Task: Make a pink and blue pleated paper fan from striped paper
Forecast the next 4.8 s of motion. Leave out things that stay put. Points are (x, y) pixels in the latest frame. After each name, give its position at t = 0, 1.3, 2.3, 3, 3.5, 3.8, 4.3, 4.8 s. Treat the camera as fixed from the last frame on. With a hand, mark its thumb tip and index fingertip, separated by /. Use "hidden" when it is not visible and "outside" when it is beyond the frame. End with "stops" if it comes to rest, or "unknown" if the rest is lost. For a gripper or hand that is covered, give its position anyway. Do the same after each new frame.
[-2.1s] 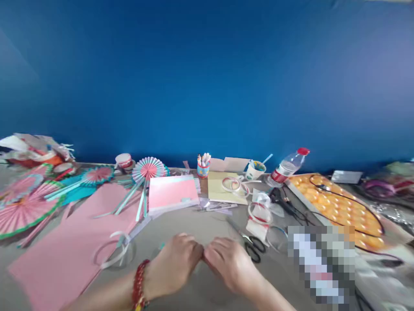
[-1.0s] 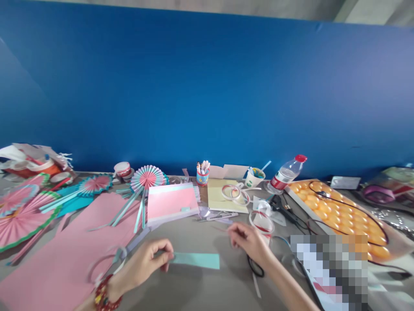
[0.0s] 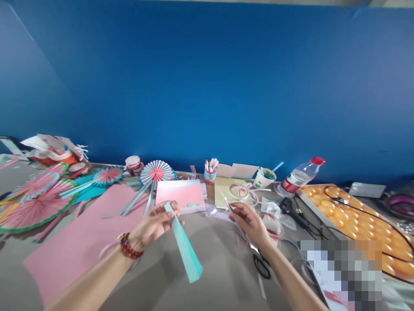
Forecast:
folded light blue paper strip: (184, 244) (197, 240) (198, 239) (182, 239) (170, 238) stops
small craft knife: (230, 207) (227, 241) (223, 244) (220, 243) (219, 243) (219, 244) (217, 243) (215, 244)
left hand: (172, 212)/(175, 208) (194, 240)/(200, 240) (195, 240)/(202, 234) unknown
right hand: (233, 214)/(231, 207) (237, 248)/(227, 239) (237, 253)/(224, 244) (235, 253)/(220, 243) (234, 254)/(219, 243) (233, 253)/(219, 244) (231, 254)/(218, 245) (228, 255)/(215, 244)

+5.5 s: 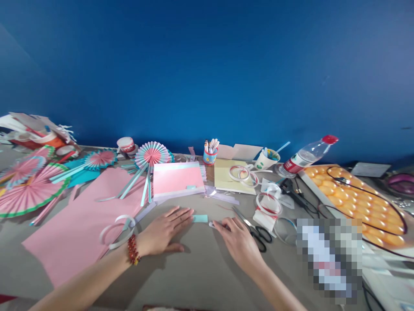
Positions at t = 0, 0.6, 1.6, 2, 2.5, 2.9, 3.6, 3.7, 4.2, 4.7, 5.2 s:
small craft knife: (213, 225) (212, 224) (206, 225) (202, 225) (198, 226) (198, 226) stops
right hand: (226, 231)/(212, 223) (226, 233)/(213, 223) (215, 232)/(207, 225) (212, 230)/(203, 227) (207, 233)/(200, 229) (208, 232)/(199, 228) (202, 231)/(196, 230) (202, 231)/(195, 230) (201, 231)/(196, 230) (209, 230)/(199, 228) (209, 230)/(197, 228)

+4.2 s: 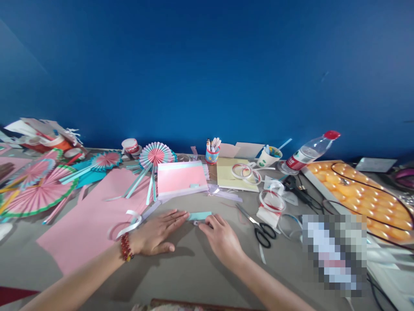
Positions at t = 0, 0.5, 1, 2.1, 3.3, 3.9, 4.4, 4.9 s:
small craft knife: (198, 223) (201, 224) (200, 223) (193, 229) (188, 230) (185, 232) (180, 254) (197, 248)
left hand: (176, 251)/(189, 217) (171, 225)/(189, 223) (173, 228)/(188, 223) (172, 227)/(189, 221) (170, 225)/(189, 221) (170, 226)/(189, 222) (173, 228)/(190, 222) (184, 221)/(188, 218)
right hand: (206, 229)/(200, 227) (214, 227)/(203, 226) (213, 227)/(202, 225) (204, 232)/(195, 231) (200, 234)/(192, 234) (195, 236)/(188, 235) (191, 256)/(186, 257) (211, 250)/(201, 249)

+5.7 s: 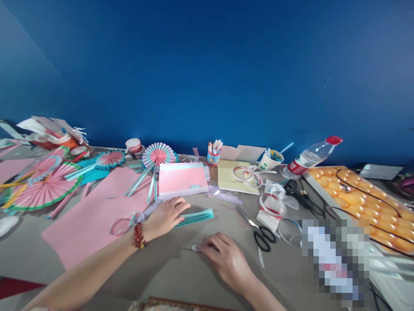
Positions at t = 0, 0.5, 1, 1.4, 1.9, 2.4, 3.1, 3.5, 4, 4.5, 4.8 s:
folded light blue paper strip: (194, 218) (197, 226) (204, 227) (204, 227) (202, 229) (204, 229) (214, 238) (212, 237) (209, 230) (213, 231) (214, 231)
single light blue paper strip: hidden (199, 218) (189, 216) stops
small craft knife: (196, 248) (196, 248) (199, 256) (232, 227) (228, 232) (228, 232) (226, 235) (226, 235) (226, 235) stops
left hand: (182, 216)/(189, 209) (188, 221)/(185, 224) (194, 235)/(194, 231) (189, 228)/(193, 231) (188, 225)/(194, 228) (190, 227)/(194, 230) (197, 243)/(212, 235) (201, 241)/(209, 238) (199, 236)/(206, 231) (204, 260)/(214, 232) (203, 266)/(215, 233)
right hand: (209, 251)/(198, 248) (210, 251)/(198, 248) (214, 257)/(203, 257) (249, 236)/(236, 228) (246, 238)/(233, 235) (244, 237)/(232, 235) (242, 238)/(231, 239) (244, 239)/(230, 238) (246, 242)/(231, 239) (241, 242)/(228, 240) (243, 245)/(228, 240)

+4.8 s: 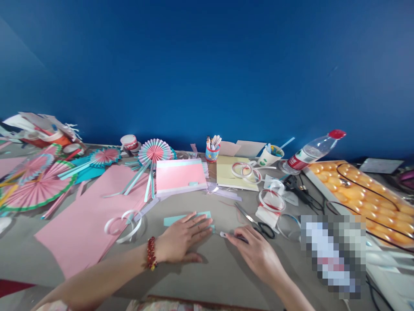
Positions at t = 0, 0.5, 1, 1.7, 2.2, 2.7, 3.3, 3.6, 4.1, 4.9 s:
folded light blue paper strip: (212, 228) (211, 227) (212, 228) (212, 230) (207, 228) (207, 229) (207, 229) (201, 228) stops
small craft knife: (224, 235) (223, 234) (225, 238) (217, 237) (215, 237) (215, 238) (208, 236) (209, 236) (207, 236) (199, 237)
left hand: (202, 263)/(213, 230) (202, 259)/(214, 230) (203, 258)/(214, 231) (203, 257)/(213, 228) (193, 247)/(207, 226) (191, 261)/(205, 231) (191, 260)/(205, 230) (184, 245)/(198, 223) unknown
right hand: (241, 241)/(227, 236) (240, 242)/(227, 238) (239, 245)/(226, 240) (232, 246)/(218, 240) (230, 246)/(216, 239) (228, 246)/(215, 238) (221, 246)/(209, 238) (221, 244)/(210, 240) (220, 244)/(208, 238) (210, 246)/(199, 242)

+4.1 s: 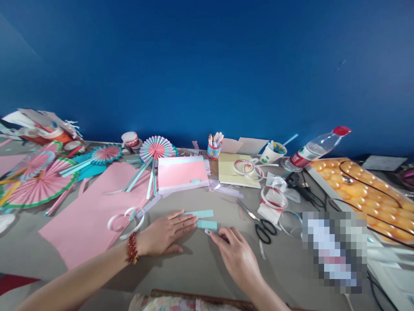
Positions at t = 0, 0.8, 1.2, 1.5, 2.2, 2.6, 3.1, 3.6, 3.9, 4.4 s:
folded light blue paper strip: (203, 224) (202, 224) (200, 224) (201, 221) (201, 219) (200, 221) (195, 222) (198, 218) stops
small craft knife: (209, 232) (201, 234) (232, 223) (229, 225) (223, 226) (205, 228) (201, 229) (201, 228) (199, 227) (198, 226)
right hand: (222, 241)/(210, 234) (212, 242)/(202, 238) (245, 234)/(233, 224) (244, 238)/(232, 228) (239, 238)/(226, 231) (218, 237)/(205, 229) (215, 239)/(202, 231) (216, 234)/(205, 231) (212, 234)/(202, 232) (212, 233)/(202, 231)

